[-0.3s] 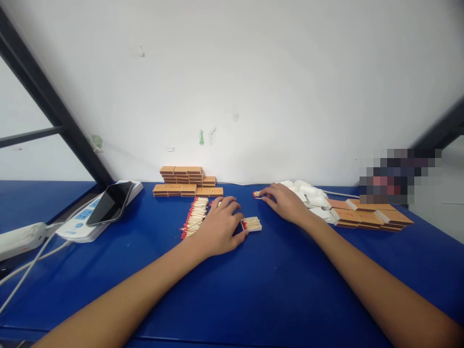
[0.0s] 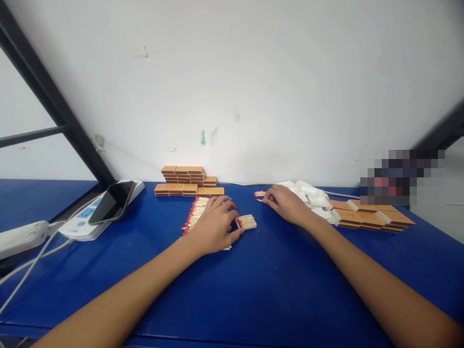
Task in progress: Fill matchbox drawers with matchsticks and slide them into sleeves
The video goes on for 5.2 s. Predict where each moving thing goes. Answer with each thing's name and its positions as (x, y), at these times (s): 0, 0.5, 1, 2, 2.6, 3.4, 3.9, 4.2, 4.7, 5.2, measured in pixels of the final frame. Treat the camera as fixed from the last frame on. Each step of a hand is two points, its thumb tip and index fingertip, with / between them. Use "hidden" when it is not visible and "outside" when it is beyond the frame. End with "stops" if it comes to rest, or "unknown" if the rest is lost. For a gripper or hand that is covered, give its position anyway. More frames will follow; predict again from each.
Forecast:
matchbox drawer full of matches: (246, 222) (245, 218) (246, 222) (248, 225) stops
small bunch of matchsticks: (260, 193) (260, 193) (260, 193) (260, 193) (260, 193) (260, 193) (261, 198) (255, 203) stops
red-tipped matchstick: (261, 201) (250, 214) (247, 219) hidden hidden hidden hidden hidden hidden hidden
left hand: (243, 230)/(239, 220) (241, 226)/(240, 214) (244, 229)/(240, 218) (244, 233)/(242, 221) (243, 234)/(241, 222) (243, 234)/(242, 222) (243, 235)/(242, 223) (243, 236)/(243, 224) (246, 240)/(246, 228) (244, 237)/(242, 225)
right hand: (265, 199)/(267, 202) (256, 212)/(257, 216) (254, 215)/(254, 220) (258, 222)/(258, 227) (254, 222)/(254, 227) (265, 200)/(262, 200) (262, 197)/(261, 195) (256, 202)/(256, 204) (263, 207)/(264, 210) (262, 211)/(263, 215)

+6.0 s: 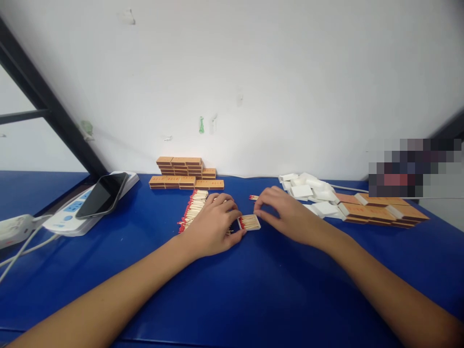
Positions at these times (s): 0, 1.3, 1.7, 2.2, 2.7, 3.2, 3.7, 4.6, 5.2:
red-tipped matchstick: hidden hidden hidden hidden hidden hidden (250, 207) (248, 216) hidden
right hand: (258, 210)/(258, 214) (259, 199)/(260, 202) (258, 204)/(260, 210) (259, 200)/(258, 203) (262, 200)/(259, 201) (261, 198)/(258, 199) (257, 205)/(258, 209) (253, 215)/(251, 220) (253, 217)/(251, 220)

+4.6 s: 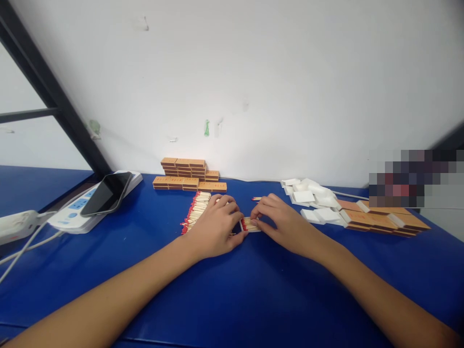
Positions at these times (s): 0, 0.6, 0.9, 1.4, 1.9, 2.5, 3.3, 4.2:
matchbox drawer full of matches: (251, 224) (251, 225) (250, 225) (250, 226) (251, 224) (253, 230) (228, 188) (235, 194)
orange matchbox sleeve: (212, 174) (212, 174) (212, 174) (212, 174) (212, 174) (212, 174) (261, 188) (252, 191)
left hand: (246, 233)/(243, 222) (246, 234)/(243, 223) (246, 233)/(243, 222) (246, 234)/(243, 223) (246, 235)/(243, 223) (250, 240)/(246, 227) (224, 197)/(222, 189) (228, 203)/(229, 193)
right hand: (256, 219)/(254, 224) (256, 220)/(254, 224) (255, 220)/(251, 223) (258, 223)/(247, 229) (260, 217)/(247, 219) (225, 175)/(230, 183) (265, 183)/(271, 194) (256, 189)/(261, 196)

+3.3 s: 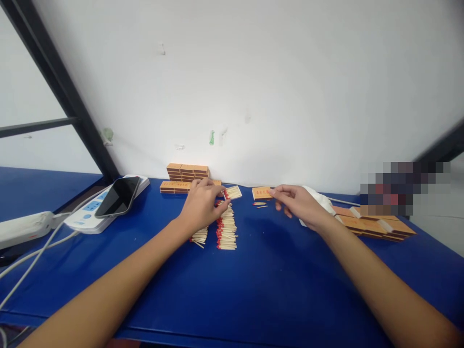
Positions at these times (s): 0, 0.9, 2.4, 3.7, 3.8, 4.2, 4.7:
orange matchbox sleeve: (262, 193) (254, 197) (224, 186) (215, 182) stops
left hand: (228, 201)/(226, 194) (232, 207)/(232, 198) (210, 183)/(209, 176) (212, 203)/(207, 204) (216, 207)/(211, 207) (223, 212)/(216, 215) (225, 212)/(220, 215)
right hand: (266, 190)/(271, 199) (258, 194)/(262, 200) (229, 195)/(228, 188) (279, 184)/(281, 188) (296, 192)/(298, 194) (301, 199)/(306, 197) (301, 208)/(304, 201)

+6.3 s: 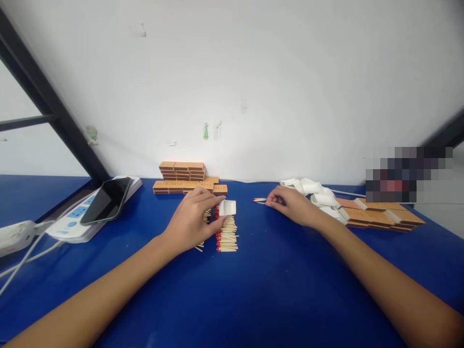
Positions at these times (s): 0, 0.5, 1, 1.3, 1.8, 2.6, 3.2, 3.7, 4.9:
white matchbox drawer: (228, 208) (231, 209) (231, 209) (231, 209) (232, 210) (237, 210) stops
red-tipped matchstick: hidden hidden hidden hidden hidden (259, 201) (259, 202) (242, 205) hidden
left hand: (228, 214)/(229, 198) (231, 216)/(230, 199) (231, 216)/(231, 200) (232, 216)/(231, 200) (234, 219)/(233, 201) (238, 220)/(236, 201) (237, 217)/(234, 201) (235, 221)/(236, 201) (241, 222)/(237, 201)
right hand: (268, 202)/(268, 205) (265, 201)/(265, 203) (265, 201)/(264, 203) (265, 201)/(263, 203) (259, 201)/(260, 205) (265, 196)/(264, 198) (264, 201)/(263, 203) (251, 203)/(250, 207) (267, 195)/(266, 198)

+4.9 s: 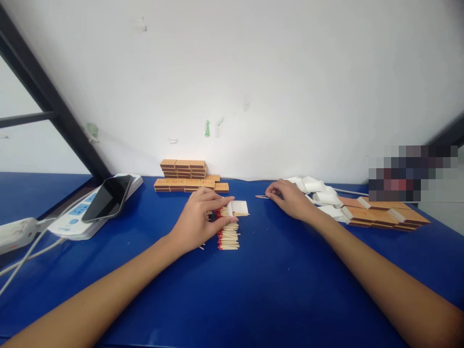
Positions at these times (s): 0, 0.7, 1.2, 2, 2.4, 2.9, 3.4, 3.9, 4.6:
red-tipped matchstick: (262, 197) (261, 198) (263, 207) (266, 210) (267, 212) (261, 205) (261, 200) (252, 201) (242, 209)
right hand: (268, 193)/(268, 197) (265, 194)/(267, 199) (269, 206)/(273, 212) (274, 208)/(267, 209) (275, 203)/(271, 207) (269, 205)/(268, 209) (268, 199)/(268, 202) (260, 200)/(261, 205) (252, 208)/(253, 211)

